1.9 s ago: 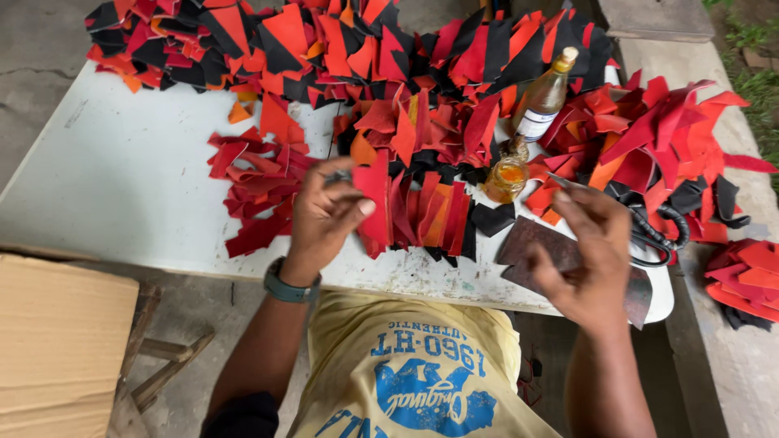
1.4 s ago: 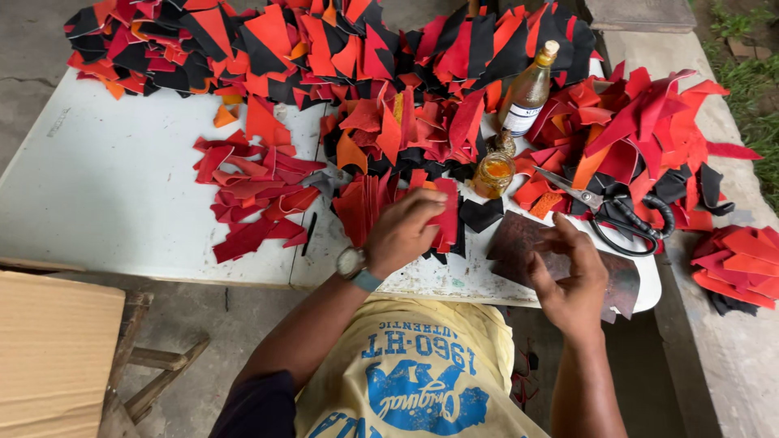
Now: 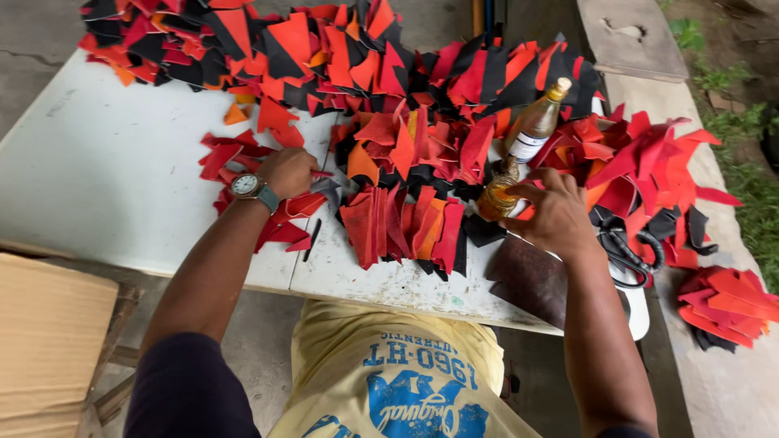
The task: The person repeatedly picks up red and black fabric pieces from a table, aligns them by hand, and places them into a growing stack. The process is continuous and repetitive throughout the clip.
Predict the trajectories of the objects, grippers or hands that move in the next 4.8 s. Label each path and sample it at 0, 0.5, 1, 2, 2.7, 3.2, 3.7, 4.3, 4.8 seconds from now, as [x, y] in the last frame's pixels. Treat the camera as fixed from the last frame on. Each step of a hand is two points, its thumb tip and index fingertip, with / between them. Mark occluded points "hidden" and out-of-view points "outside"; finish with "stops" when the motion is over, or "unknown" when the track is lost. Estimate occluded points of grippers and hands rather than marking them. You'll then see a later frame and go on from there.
crimson fabric strip: hidden [319, 150] [346, 167] [427, 220] [423, 250] [420, 234] [427, 225] [427, 226] [427, 243]
left hand: [313, 174]/[313, 172] [316, 144]/[321, 132] [347, 179]/[349, 156] [423, 234]/[428, 207] [415, 251]/[433, 217] [413, 240]/[423, 214] [410, 261]/[424, 212] [409, 261]/[424, 212] [405, 274]/[427, 224]
right hand: [508, 225]/[514, 191] [495, 232]/[502, 194] [518, 236]/[520, 200] [437, 262]/[466, 212] [447, 286]/[449, 240] [440, 307]/[438, 267] [433, 300]/[436, 257] [423, 313]/[427, 263] [451, 257]/[463, 212]

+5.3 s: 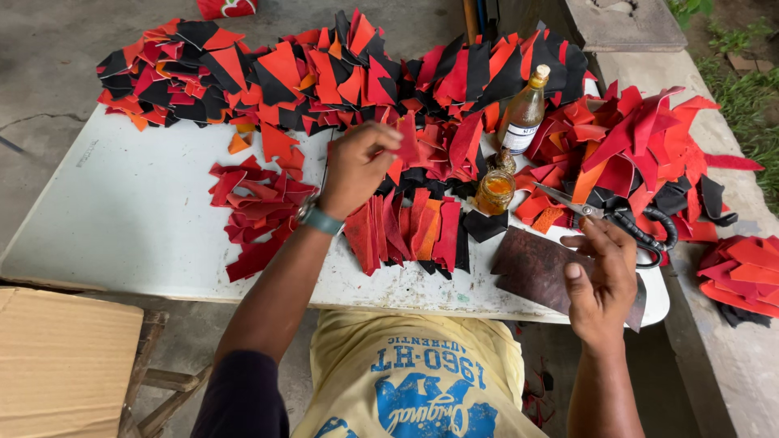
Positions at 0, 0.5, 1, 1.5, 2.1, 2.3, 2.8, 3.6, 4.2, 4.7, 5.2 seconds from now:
crimson fabric strip: [407, 139] [460, 141] hidden hidden hidden hidden hidden hidden hidden hidden hidden
notched orange fabric strip: hidden hidden hidden hidden hidden [320, 192] [408, 212] [530, 270] [528, 273] [616, 70] [645, 109]
left hand: [394, 150]/[397, 144] [438, 135]/[448, 142] [269, 186]/[270, 180] [308, 234]/[316, 224] [285, 196]/[272, 192] [312, 204]/[302, 200] [404, 207]/[385, 188] [515, 305]/[511, 294] [497, 318]/[506, 303] [479, 306]/[488, 275] [426, 305]/[430, 287]
right hand: [568, 261]/[583, 223] [567, 263]/[580, 236] [542, 246]/[556, 225] [541, 244]/[552, 229] [529, 250]/[537, 238] [505, 248]/[519, 214] [427, 240]/[450, 189] [548, 242]/[562, 199] [544, 250]/[561, 212] [642, 104]/[689, 62] [623, 110]/[681, 67]

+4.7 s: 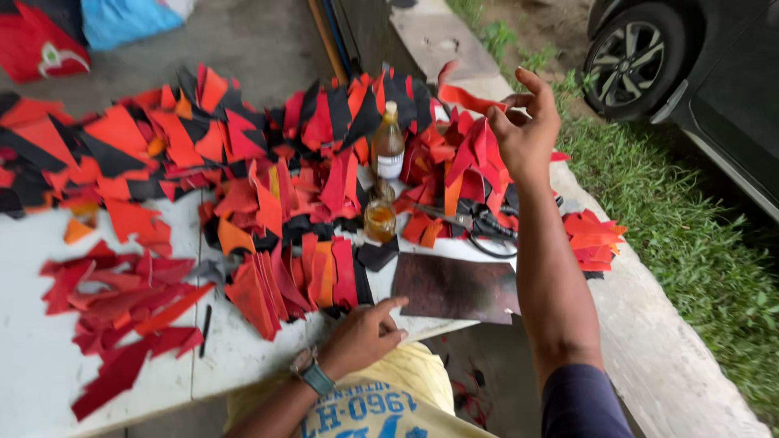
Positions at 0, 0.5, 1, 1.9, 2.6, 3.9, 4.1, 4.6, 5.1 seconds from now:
notched orange fabric strip: [463, 96] [493, 124] hidden hidden hidden hidden hidden hidden hidden
tapered orange fabric strip: [174, 309] [174, 309] [188, 309] hidden [165, 277] [238, 310] [272, 309] [323, 336] [316, 334]
left hand: [406, 335]/[407, 302] [354, 352]/[353, 332] [196, 337]/[175, 320] [209, 289]/[203, 287] [187, 280]/[157, 252] [252, 292]/[248, 265] [280, 293]/[277, 261] [332, 308]/[339, 265] [329, 306]/[336, 264]
right hand: [489, 121]/[513, 84] [478, 126]/[509, 87] [445, 216]/[464, 181] [409, 228]/[401, 195] [417, 225]/[416, 201] [423, 236]/[410, 208] [421, 245]/[409, 216] [372, 323]/[353, 269] [367, 326]/[350, 289]

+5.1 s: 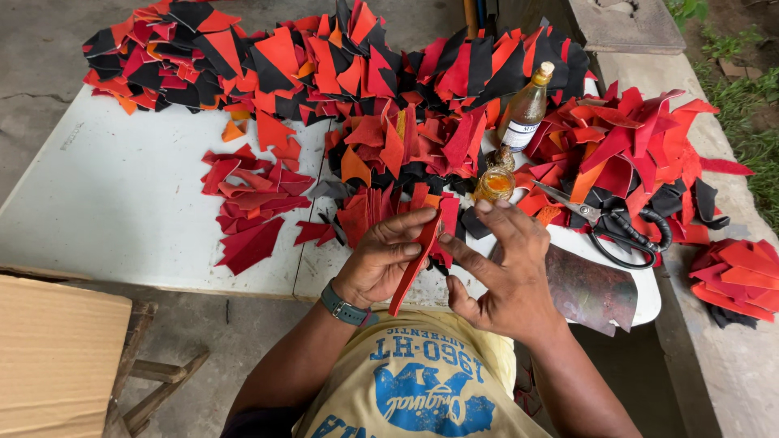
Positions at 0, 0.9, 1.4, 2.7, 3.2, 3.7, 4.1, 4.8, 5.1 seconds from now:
tapered orange fabric strip: [415, 262] [411, 250] [414, 254] [424, 226] [412, 233] [418, 222] [419, 226] [427, 218] [425, 224]
left hand: [414, 250]/[431, 214] [406, 252]/[417, 213] [411, 249]/[426, 211] [409, 255]/[432, 195] [403, 250]/[415, 204] [405, 244]/[415, 201] [404, 246]/[417, 205] [408, 248]/[425, 199] [410, 250]/[426, 201]
right hand: [447, 278]/[444, 238] [492, 211]/[498, 182] [454, 272]/[445, 218] [433, 293]/[422, 256] [498, 207]/[503, 183] [466, 232]/[475, 199] [445, 255]/[433, 212] [435, 301]/[421, 267] [435, 300]/[424, 268]

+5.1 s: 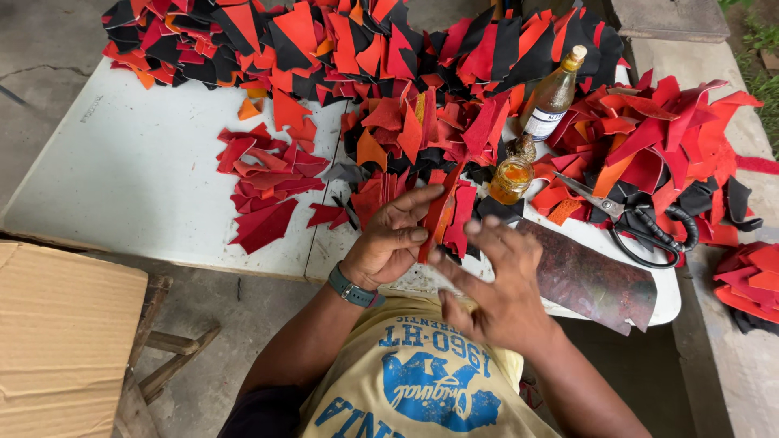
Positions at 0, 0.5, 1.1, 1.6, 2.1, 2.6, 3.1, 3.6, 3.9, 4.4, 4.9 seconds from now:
tapered orange fabric strip: [439, 212] [445, 223] [443, 228] [441, 133] hidden hidden hidden hidden hidden hidden hidden
wide dark red fabric piece: [264, 225] [264, 225] [264, 225] [264, 225] [264, 225] [264, 225] [303, 211] [344, 196] [356, 200] [401, 221] [425, 249]
left hand: [422, 237]/[441, 188] [428, 241]/[445, 198] [436, 239]/[444, 208] [426, 140]/[430, 131] [429, 107]/[445, 109] [283, 192]/[277, 185] [285, 218]/[280, 217] [348, 206]/[340, 173] [364, 213]/[358, 182] [402, 227]/[400, 196] [424, 246]/[442, 198]
right hand: [446, 289]/[436, 256] [460, 273]/[455, 231] [504, 226]/[516, 179] [556, 254]/[581, 218] [565, 254]/[582, 228] [560, 225]/[574, 203] [538, 200]/[545, 167] [521, 212]/[524, 174] [539, 207]/[536, 171] [546, 224]/[550, 183] [469, 277]/[464, 216]

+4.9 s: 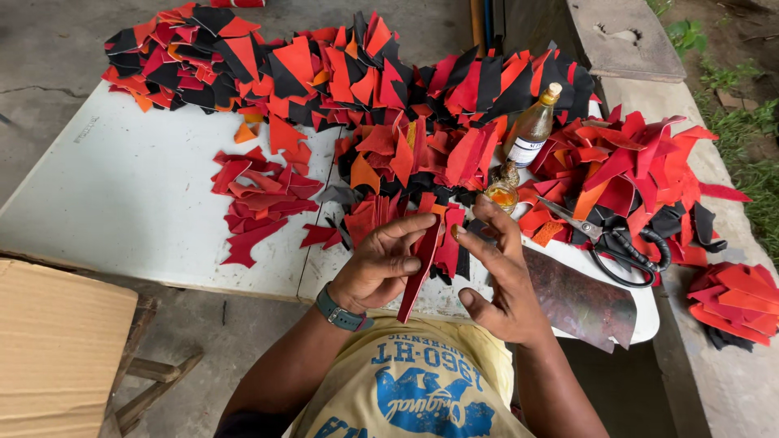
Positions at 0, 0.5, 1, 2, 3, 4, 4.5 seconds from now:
wide dark red fabric piece: [420, 266] [417, 270] [414, 266] [421, 239] [420, 224] [421, 246] [419, 263]
left hand: [416, 266]/[433, 220] [413, 266]/[432, 220] [411, 262]/[430, 217] [415, 248]/[419, 207] [416, 248]/[424, 191] [409, 257]/[419, 216] [408, 272]/[425, 228]
right hand: [460, 295]/[455, 236] [454, 287]/[449, 241] [444, 289]/[441, 247] [433, 297]/[434, 235] [443, 317]/[430, 284] [445, 297]/[437, 259] [450, 279]/[446, 235]

